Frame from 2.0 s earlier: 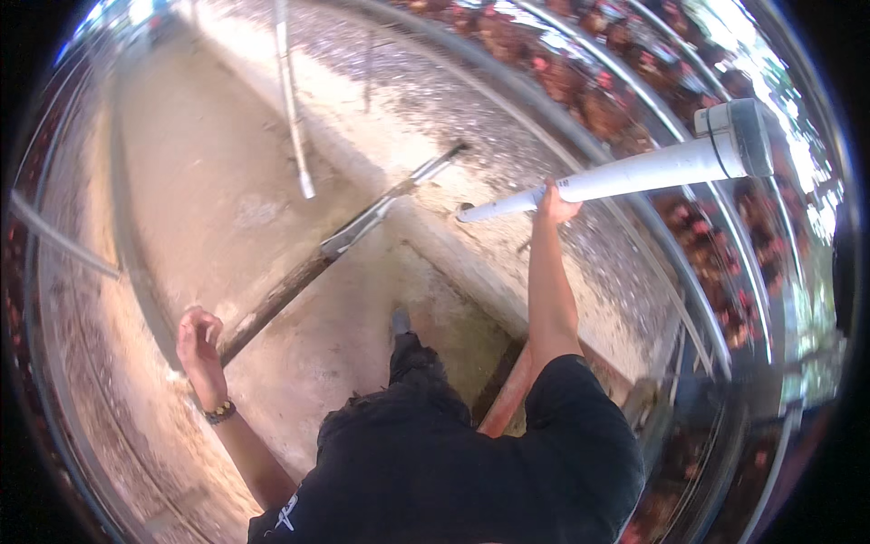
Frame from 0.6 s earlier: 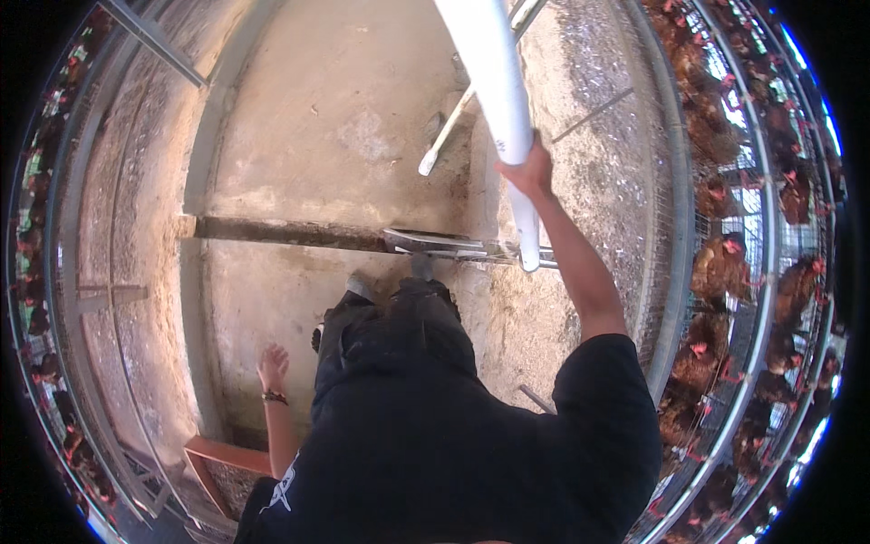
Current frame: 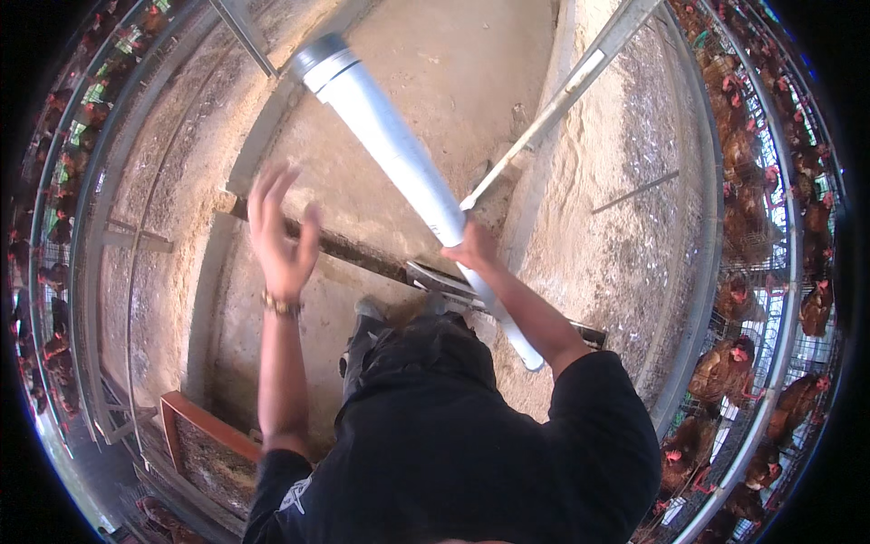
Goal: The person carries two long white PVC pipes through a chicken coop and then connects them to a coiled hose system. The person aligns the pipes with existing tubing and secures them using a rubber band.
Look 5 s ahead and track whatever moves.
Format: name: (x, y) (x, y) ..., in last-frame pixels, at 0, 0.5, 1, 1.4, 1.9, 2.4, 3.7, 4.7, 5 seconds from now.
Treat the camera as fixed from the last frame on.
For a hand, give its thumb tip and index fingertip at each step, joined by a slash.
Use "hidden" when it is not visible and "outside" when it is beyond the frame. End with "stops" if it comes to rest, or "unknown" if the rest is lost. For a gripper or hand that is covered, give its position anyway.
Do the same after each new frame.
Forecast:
white PVC pipe with gray end caps: (449, 224) (389, 255) (403, 287) (436, 298) (518, 293) (501, 278) (283, 160) (542, 150) (574, 149)
left hand: (309, 206)/(294, 177) (282, 186)/(274, 168) (257, 242)/(250, 229) (290, 275)/(286, 263) (372, 277)/(364, 258) (341, 278)/(330, 265) (266, 430)/(254, 425) (327, 362)/(322, 355) (326, 321)/(323, 315)
right hand: (446, 250)/(462, 219) (398, 277)/(402, 242) (363, 299)/(361, 267) (376, 314)/(376, 282) (466, 308)/(465, 285) (434, 294)/(432, 273) (221, 265)/(194, 207) (513, 124)/(531, 133) (540, 114)/(570, 132)

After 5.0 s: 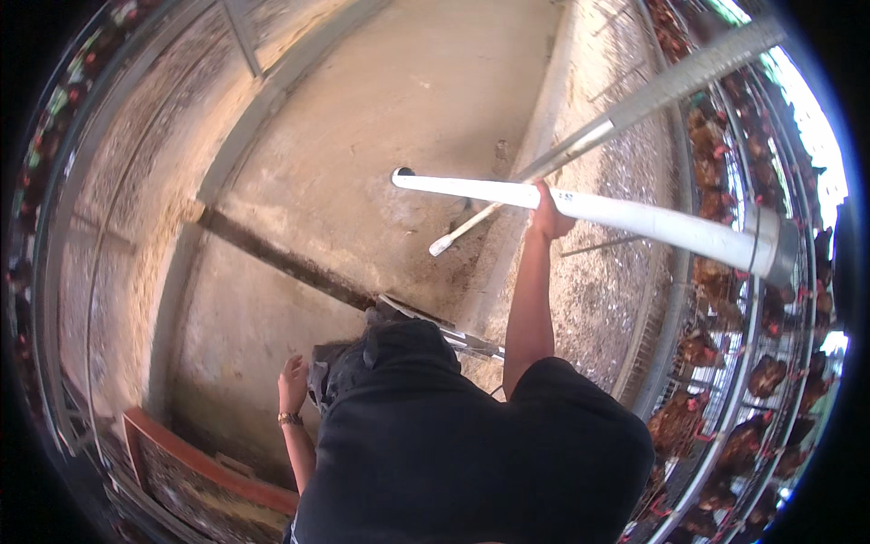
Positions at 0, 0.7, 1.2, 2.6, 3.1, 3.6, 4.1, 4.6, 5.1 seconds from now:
white PVC pipe with gray end caps: (557, 201) (584, 193) (582, 233) (550, 185) stops
left hand: (305, 365)/(301, 357) (279, 262)/(280, 265) (277, 173)/(281, 180) (391, 79)/(387, 87) (435, 145)/(430, 154) (343, 238)/(351, 236) (341, 475)/(342, 471) (340, 539)/(343, 536) outside
right hand: (541, 180)/(564, 198) (560, 165)/(579, 178) (559, 200)/(588, 219) (364, 204)/(349, 223) (284, 246)/(275, 238) (248, 341)/(246, 335) (211, 494)/(213, 492) unknown

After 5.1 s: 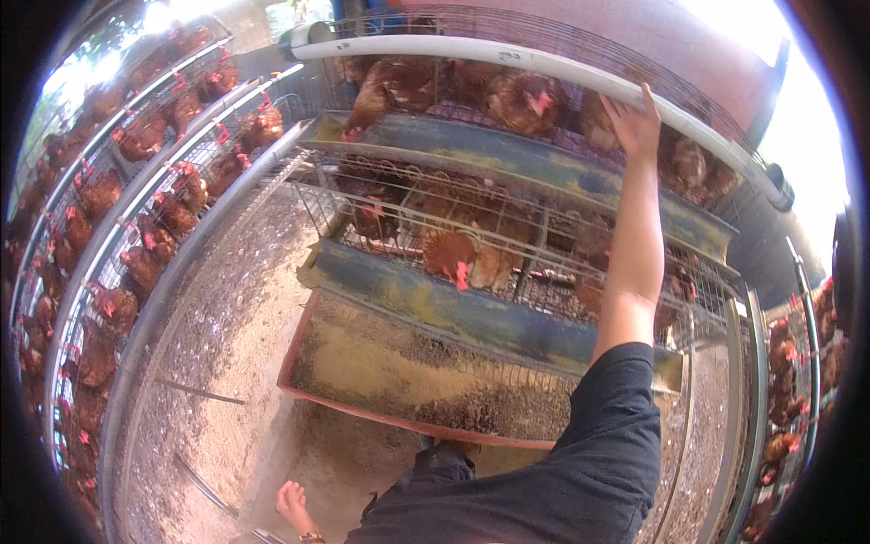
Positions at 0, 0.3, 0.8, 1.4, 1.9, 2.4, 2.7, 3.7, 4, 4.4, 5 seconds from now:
white PVC pipe with gray end caps: (571, 71) (559, 62) outside (177, 212) (102, 464) outside outside outside outside outside outside
left hand: (288, 487)/(288, 482) (301, 485)/(300, 480) (306, 486)/(306, 483) outside outside outside outside outside outside (306, 538)/(305, 535) outside
right hand: (645, 89)/(635, 82) (641, 78)/(629, 74) outside (155, 179)/(167, 151) (115, 495)/(99, 472) outside outside outside outside outside outside

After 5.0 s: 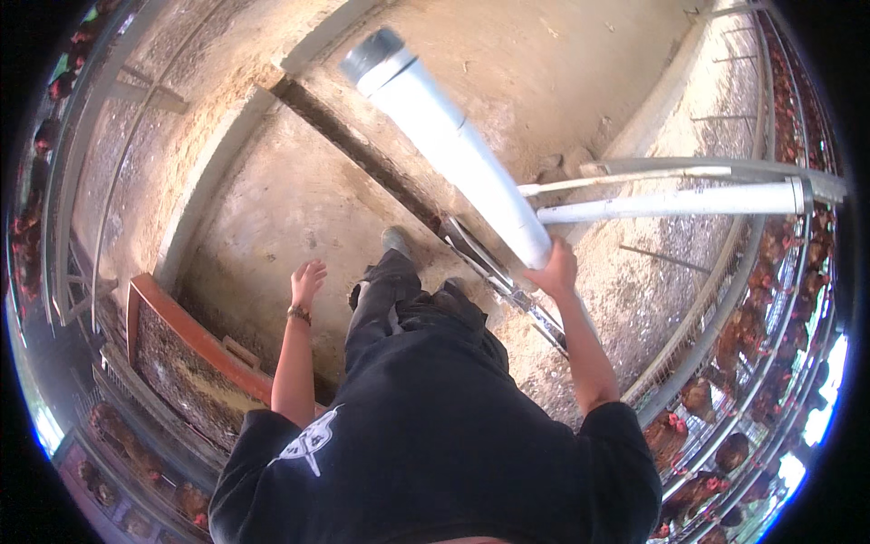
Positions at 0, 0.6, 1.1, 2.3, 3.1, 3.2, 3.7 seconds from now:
white PVC pipe with gray end caps: (659, 204) (659, 204) (659, 204) (679, 234) (636, 99) (637, 90) (676, 51)
white PVC pipe with gray end caps: (527, 239) (599, 174) (484, 103) (387, 2) outside outside outside
left hand: (314, 263)/(320, 261) (438, 251)/(440, 227) (560, 152)/(457, 72) (409, 13)/outside outside outside outside
right hand: (530, 269)/(550, 237) (550, 206)/(577, 167) (441, 136)/(478, 105) (684, 205)/(700, 232) (628, 69)/(638, 86) (632, 63)/(639, 79) (672, 30)/(677, 38)

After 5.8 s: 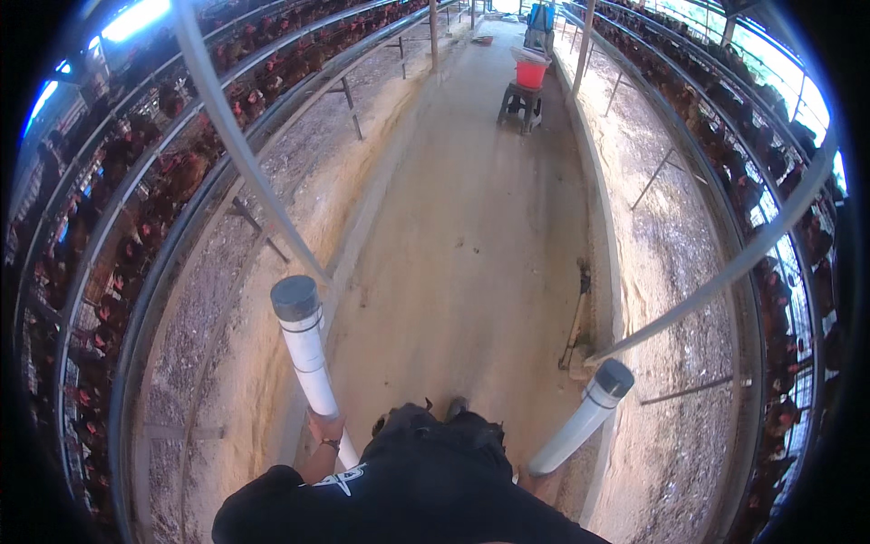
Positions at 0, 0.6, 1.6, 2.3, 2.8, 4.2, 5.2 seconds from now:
white PVC pipe with gray end caps: (546, 460) (575, 299) (546, 143) (513, 96) (503, 68) (517, 39) (518, 26)
white PVC pipe with gray end caps: (324, 405) (375, 282) (410, 137) (421, 89) (436, 62) (464, 36) (474, 24)
left hand: (341, 415)/(313, 404) (390, 290)/(365, 284) (422, 141)/(404, 138) (432, 92)/(417, 90) (443, 64)/(433, 63) (467, 37)/(462, 37) (479, 25)/(473, 24)
right hand: (519, 468)/(555, 468) (551, 304)/(581, 305) (533, 145)/(550, 149) (504, 97)/(516, 99) (494, 69)/(505, 71) (509, 39)/(517, 41) (512, 26)/(518, 28)

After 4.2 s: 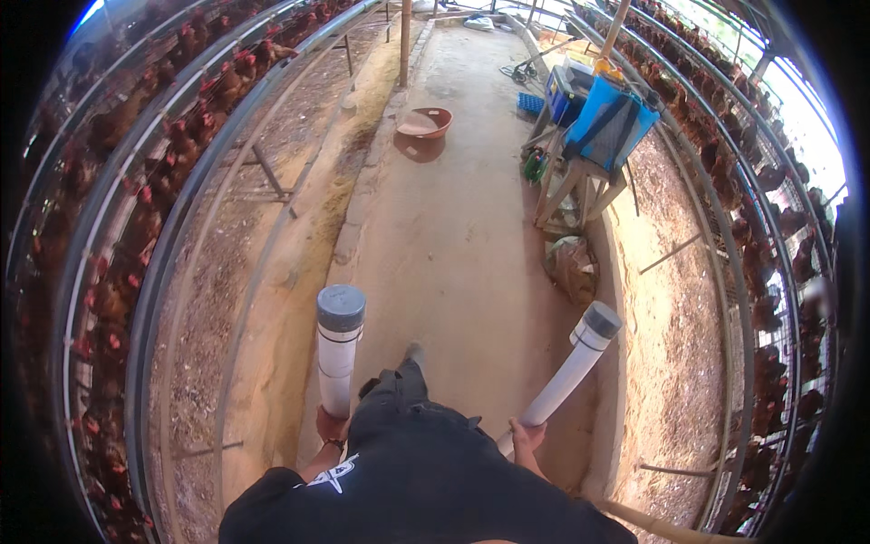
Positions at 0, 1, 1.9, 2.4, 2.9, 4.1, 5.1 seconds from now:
white PVC pipe with gray end caps: (540, 408) (541, 176) (533, 98) (535, 78) (531, 63) (522, 31) (530, 19)
white PVC pipe with gray end caps: (334, 401) (389, 167) (427, 83) (447, 61) (455, 42) (459, 20) (479, 3)
left hand: (349, 412)/(327, 404) (405, 175)/(385, 167) (443, 92)/(432, 90) (468, 69)/(457, 67) (479, 50)/(471, 48) (466, 22)/(457, 21) (483, 5)/(477, 2)
right hand: (511, 419)/(536, 418) (523, 177)/(542, 182) (520, 93)/(534, 103) (526, 76)/(536, 81) (522, 59)/(532, 65) (515, 29)/(523, 32) (524, 18)/(530, 20)

